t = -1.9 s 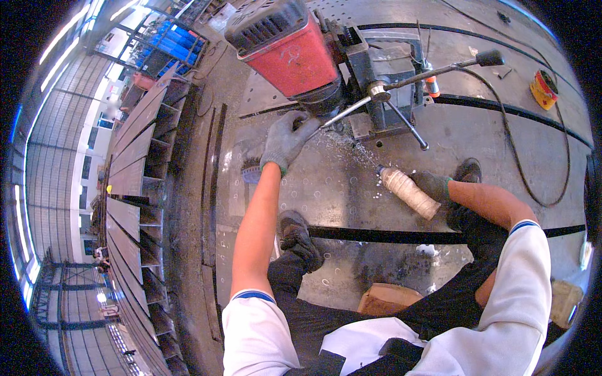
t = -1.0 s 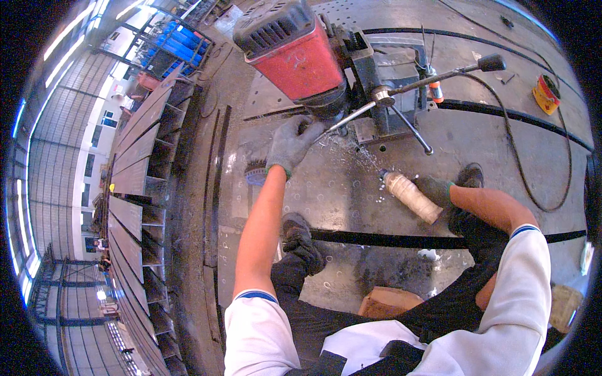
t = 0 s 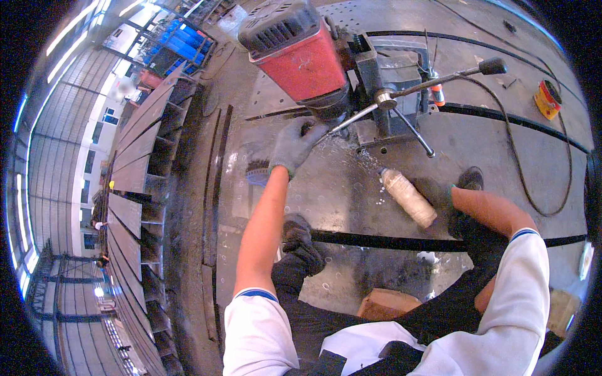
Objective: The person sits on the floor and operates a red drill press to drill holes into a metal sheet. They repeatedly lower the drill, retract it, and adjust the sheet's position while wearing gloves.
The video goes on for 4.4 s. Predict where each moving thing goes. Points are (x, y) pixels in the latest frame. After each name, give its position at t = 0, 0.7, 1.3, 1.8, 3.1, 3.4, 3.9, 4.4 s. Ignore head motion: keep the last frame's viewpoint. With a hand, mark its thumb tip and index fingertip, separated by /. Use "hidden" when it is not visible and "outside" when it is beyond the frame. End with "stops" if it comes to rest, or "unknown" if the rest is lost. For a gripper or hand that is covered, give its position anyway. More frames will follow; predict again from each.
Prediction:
right hand: (409, 192)/(404, 190) (420, 184)/(414, 184) (413, 197)/(408, 192) stops

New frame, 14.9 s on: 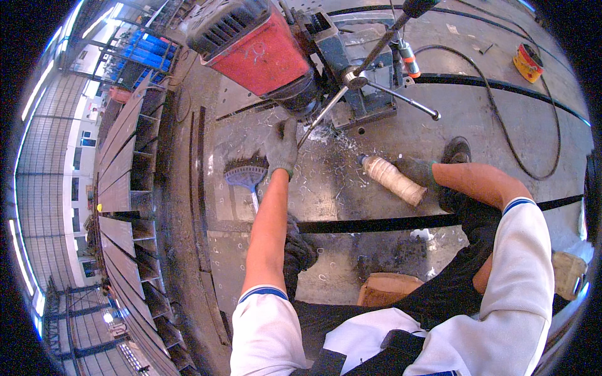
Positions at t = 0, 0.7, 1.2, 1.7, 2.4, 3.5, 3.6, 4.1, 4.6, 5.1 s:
plastic coolant squeeze bottle: (393, 180) (392, 178) (392, 179) (393, 178) (385, 177) (379, 177) (379, 178) (392, 179) (390, 179) (385, 172)
left hand: (292, 121)/(286, 124) (293, 122)/(287, 123) (293, 121)/(288, 124) (296, 121)/(291, 123) (292, 125)/(280, 124) (291, 125)/(285, 123) (298, 123)/(291, 121) (297, 122)/(293, 126) (291, 123)/(282, 126) (386, 161)/(384, 158)
right hand: (396, 176)/(391, 174) (396, 175)/(391, 173) (394, 175)/(389, 173) (397, 174)/(393, 173) (395, 171)/(391, 169) (391, 171)/(388, 170) (395, 172)/(391, 171) (396, 173)/(392, 172) (392, 173)/(389, 172) (394, 162)/(391, 162)

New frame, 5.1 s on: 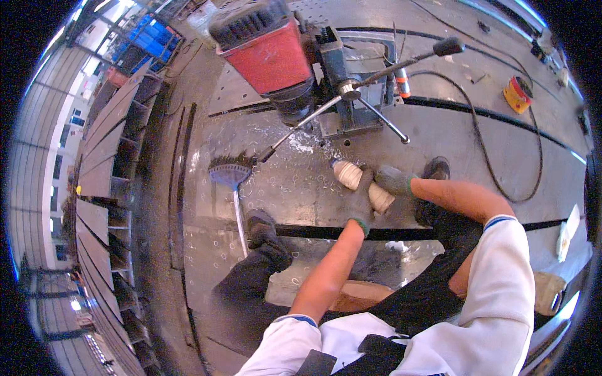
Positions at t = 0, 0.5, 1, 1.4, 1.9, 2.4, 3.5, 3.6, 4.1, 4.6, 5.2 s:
plastic coolant squeeze bottle: (362, 185) (335, 191) (337, 194) (340, 198) (335, 202) (330, 197) (297, 214) stops
three-spoke drill feed handle: (349, 90) (338, 96) (340, 95) (353, 94) (343, 94) (346, 92) (325, 101) (329, 99) (334, 95) stops
left hand: (364, 173)/(363, 172) (335, 182)/(338, 181) (343, 189)/(341, 188) (340, 188)/(339, 188) (339, 193)/(338, 193) (339, 196)/(336, 192) (309, 205)/(309, 204) (308, 206)/(308, 206) (305, 209)/(303, 206) (307, 210)/(305, 205) (310, 209)/(309, 200)
right hand: (371, 177)/(368, 177) (427, 21)/outside outside outside outside outside outside outside outside outside outside

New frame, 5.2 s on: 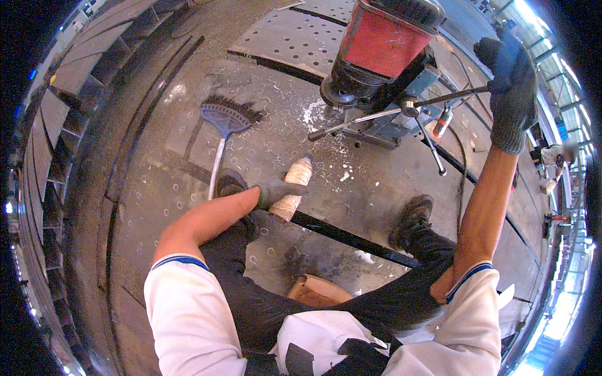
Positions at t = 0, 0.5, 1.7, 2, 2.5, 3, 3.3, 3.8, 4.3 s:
right hand: (503, 52)/(497, 31) (498, 50)/(495, 30) (495, 48)/(495, 29) (494, 47)/(492, 27) (489, 51)/(477, 34) (489, 46)/(473, 31) (492, 45)/(487, 24) stops

